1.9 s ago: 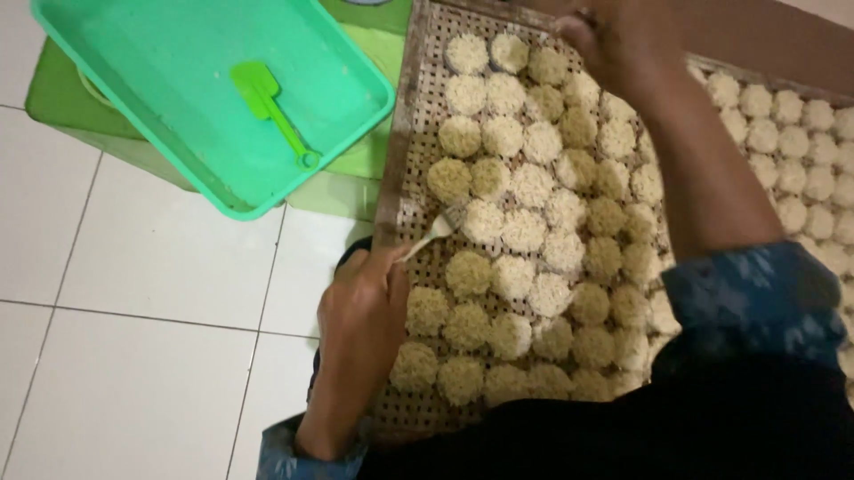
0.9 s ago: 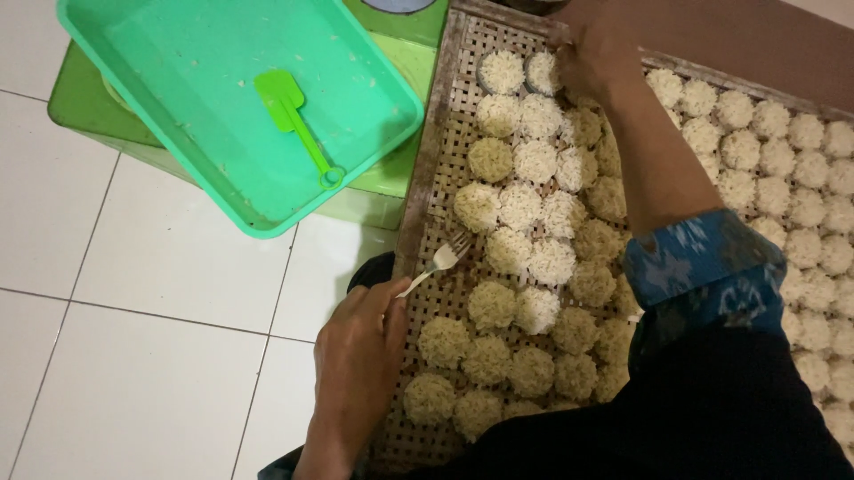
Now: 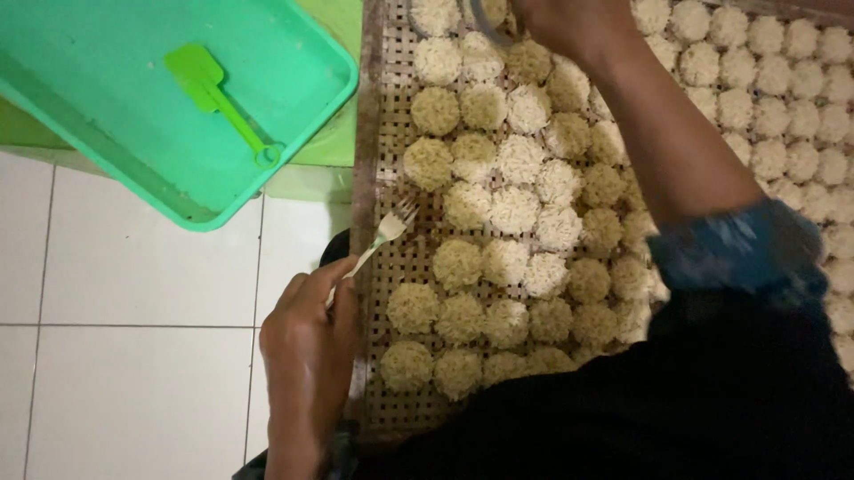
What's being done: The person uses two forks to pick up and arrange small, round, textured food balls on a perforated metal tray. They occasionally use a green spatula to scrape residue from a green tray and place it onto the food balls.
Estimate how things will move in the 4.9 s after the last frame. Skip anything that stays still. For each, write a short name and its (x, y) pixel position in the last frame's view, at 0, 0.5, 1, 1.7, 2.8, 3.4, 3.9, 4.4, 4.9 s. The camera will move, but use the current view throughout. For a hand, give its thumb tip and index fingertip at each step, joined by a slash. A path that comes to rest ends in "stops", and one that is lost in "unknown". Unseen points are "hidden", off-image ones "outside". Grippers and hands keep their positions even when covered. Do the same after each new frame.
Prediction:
small pale fork: (374, 245) (396, 270) (430, 281) (435, 277) (467, 259) (463, 250) (477, 241) (484, 239) (478, 251)
dark steel fork: hidden (650, 188) (649, 216) (648, 255) (711, 286) (578, 251) (590, 244) (572, 249) (587, 240)
metal ring mold: (494, 16) (513, 201) (507, 231) (511, 233) (519, 236) stops
left hand: (347, 287)/(348, 264) (369, 308)/(375, 284) (398, 316)/(405, 292) (404, 314)/(408, 291) (435, 276)/(444, 263) (438, 269)/(444, 261) (449, 254)/(451, 249) (455, 251)/(461, 248) (452, 265)/(458, 257)
right hand: (520, 17)/(518, 10) (524, 168)/(525, 167) (558, 184)/(547, 177) (512, 246)/(522, 195) (790, 254)/(726, 236) (611, 268)/(605, 264) (621, 266)/(608, 264) (588, 273)/(581, 271) (614, 263)/(603, 259)

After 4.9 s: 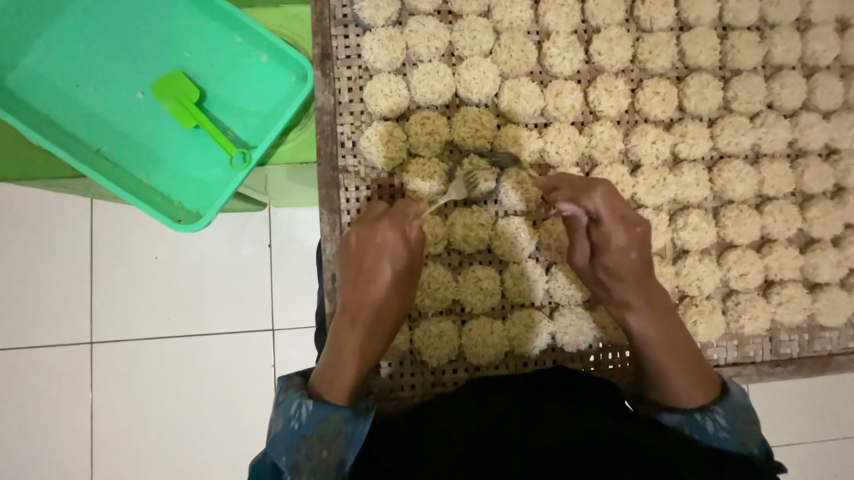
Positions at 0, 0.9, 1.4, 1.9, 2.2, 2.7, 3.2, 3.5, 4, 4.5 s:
small pale fork: (442, 201) (440, 215) (417, 207) (421, 212) (438, 220) (423, 210) (416, 210) (424, 212) (425, 196) (422, 196)
dark steel fork: (542, 180) (546, 203) (537, 208) (519, 209) (523, 213) (525, 197) (533, 212) (536, 204) (544, 179) (533, 178)
left hand: (416, 216)/(425, 210) (417, 231)/(426, 218) (386, 232)/(399, 221) (390, 232)/(405, 224) (414, 239)/(422, 227) (394, 225)/(406, 212) (381, 230)/(396, 224) (393, 229)/(407, 219) (392, 212)/(411, 208) (392, 217)/(407, 209)
right hand: (568, 198)/(559, 197) (575, 227)/(563, 227) (570, 230)/(561, 228) (555, 231)/(548, 232) (561, 234)/(553, 234) (568, 218)/(554, 214) (572, 221)/(564, 220) (579, 215)/(567, 216) (575, 187)/(562, 188) (551, 184)/(543, 184)

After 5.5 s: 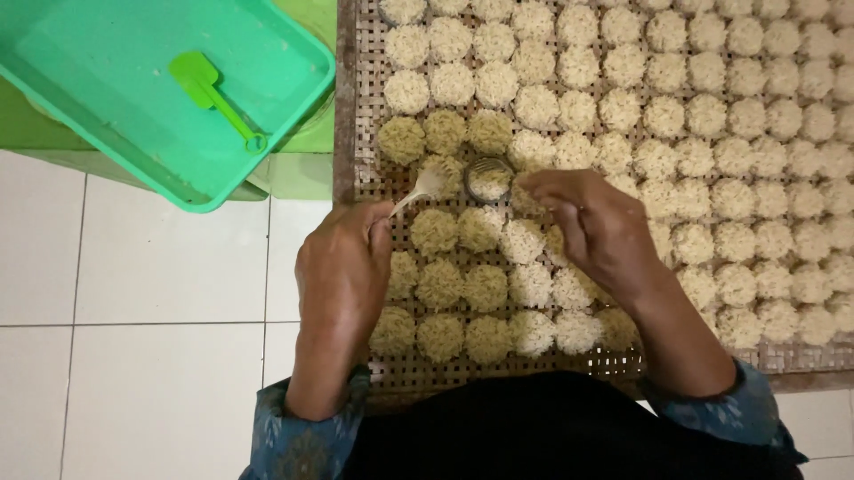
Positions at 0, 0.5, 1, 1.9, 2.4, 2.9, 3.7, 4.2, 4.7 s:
small pale fork: (410, 199) (391, 197) (380, 197) (396, 199) (394, 194) (396, 213) (404, 216) stops
dark steel fork: (530, 188) hidden hidden hidden outside (546, 118) (545, 155) (548, 164) (552, 174)
left hand: (375, 224)/(387, 214) (358, 225)/(372, 212) (345, 220)/(361, 210) (368, 224)/(380, 221) (365, 232)/(370, 212) (367, 249)/(371, 229) (374, 240)/(386, 224) stops
right hand: (561, 189)/(546, 187) (495, 152)/(482, 147) (491, 160)/(479, 157) unknown

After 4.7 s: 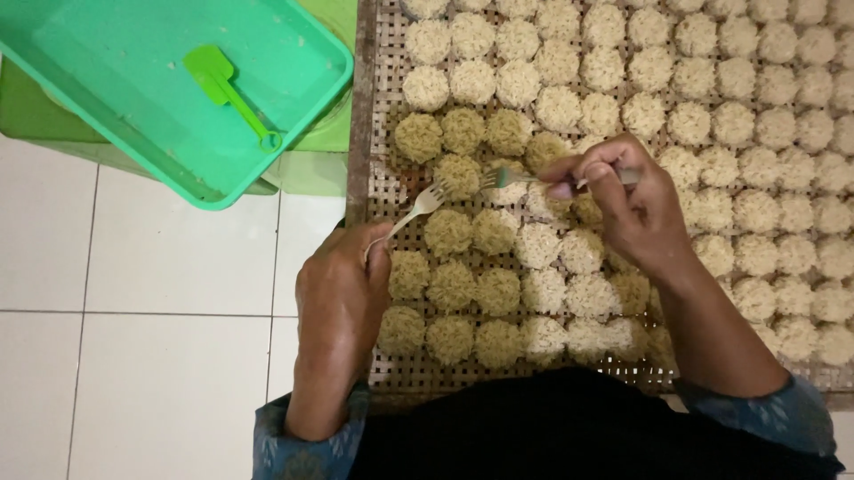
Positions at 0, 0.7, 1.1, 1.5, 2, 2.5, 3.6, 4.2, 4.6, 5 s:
small pale fork: (408, 217) (397, 215) (399, 216) (398, 216) (395, 216) (400, 217) (402, 209) (406, 204) (417, 204) (435, 213)
dark steel fork: (556, 179) (543, 180) (538, 168) (520, 161) (496, 158) (493, 172) (501, 186) (513, 173) (561, 165) (551, 179)
left hand: (374, 244)/(383, 229) (370, 247)/(377, 230) (368, 240)/(382, 231) (369, 239)/(381, 226) (368, 236)/(380, 223) (375, 238)/(386, 224) (375, 232)/(386, 219) (377, 225)/(391, 217) (387, 225)/(395, 241) (407, 226)/(421, 233)
right hand: (593, 167)/(579, 175) (580, 162)/(565, 173) (588, 159)/(561, 169) (567, 160)/(544, 171) (524, 155)/(510, 164) (524, 172)/(513, 181) (531, 182)/(519, 186) (534, 174)/(523, 183) (592, 164)/(573, 172) (575, 180)/(563, 189)

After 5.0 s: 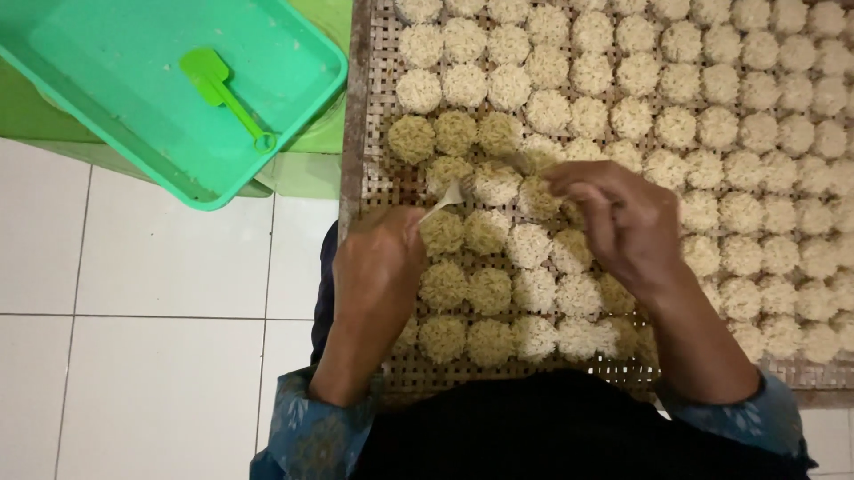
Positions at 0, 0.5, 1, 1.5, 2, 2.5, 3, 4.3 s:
small pale fork: (436, 208) (454, 207) (420, 222) (421, 244) (419, 246) (430, 257) (428, 247) (446, 246)
dark steel fork: (550, 176) (573, 187) (544, 222) (537, 235) (544, 245) (591, 224) (576, 216) (566, 238)
left hand: (409, 220)/(422, 227) (426, 217)/(432, 218) (386, 256)/(394, 233) (390, 268)/(398, 253) (390, 269)/(396, 256) (399, 280)/(407, 268) (394, 273)/(402, 261) (415, 266)/(423, 260)
right hand: (574, 177)/(562, 186) (590, 185)/(576, 192) (578, 248)/(572, 248) (575, 236)/(564, 243) (595, 240)/(583, 246) (645, 221)/(638, 224) (621, 210)/(610, 217) (609, 237)/(597, 241)

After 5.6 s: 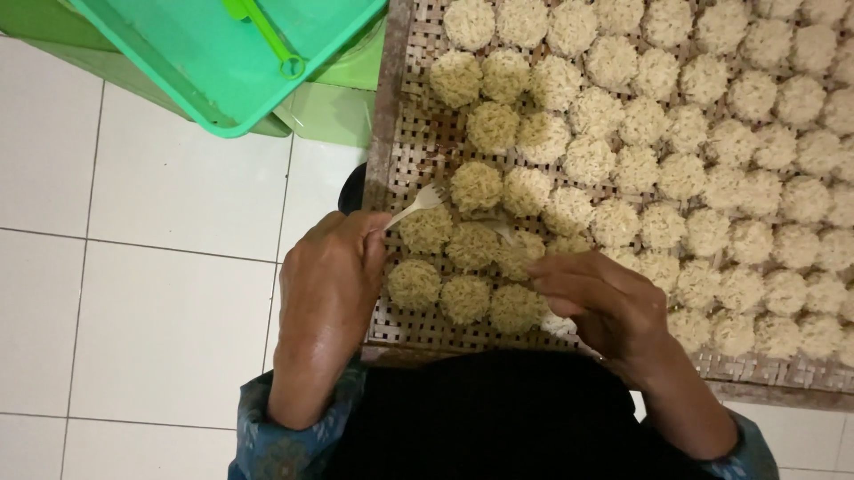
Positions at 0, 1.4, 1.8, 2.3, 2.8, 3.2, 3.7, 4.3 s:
small pale fork: (410, 209) (415, 218) (428, 224) (435, 221) (420, 215) (417, 221) (406, 230) (383, 241)
dark steel fork: (530, 257) (539, 241) (535, 227) (551, 212) (561, 223) (531, 233) (550, 268) (519, 260)
left hand: (372, 235)/(384, 222) (376, 243)/(390, 229) (390, 246)/(404, 234) (396, 246)/(412, 232) (381, 254)/(388, 232) (382, 258)/(388, 236) (370, 263)/(375, 247) (348, 278)/(352, 262)
right hand: (547, 297)/(538, 286) (588, 288)/(573, 280) (581, 263)/(567, 258) (593, 256)/(574, 242) (624, 270)/(603, 257) (571, 273)/(561, 264) (578, 302)/(565, 299) (550, 283)/(536, 276)

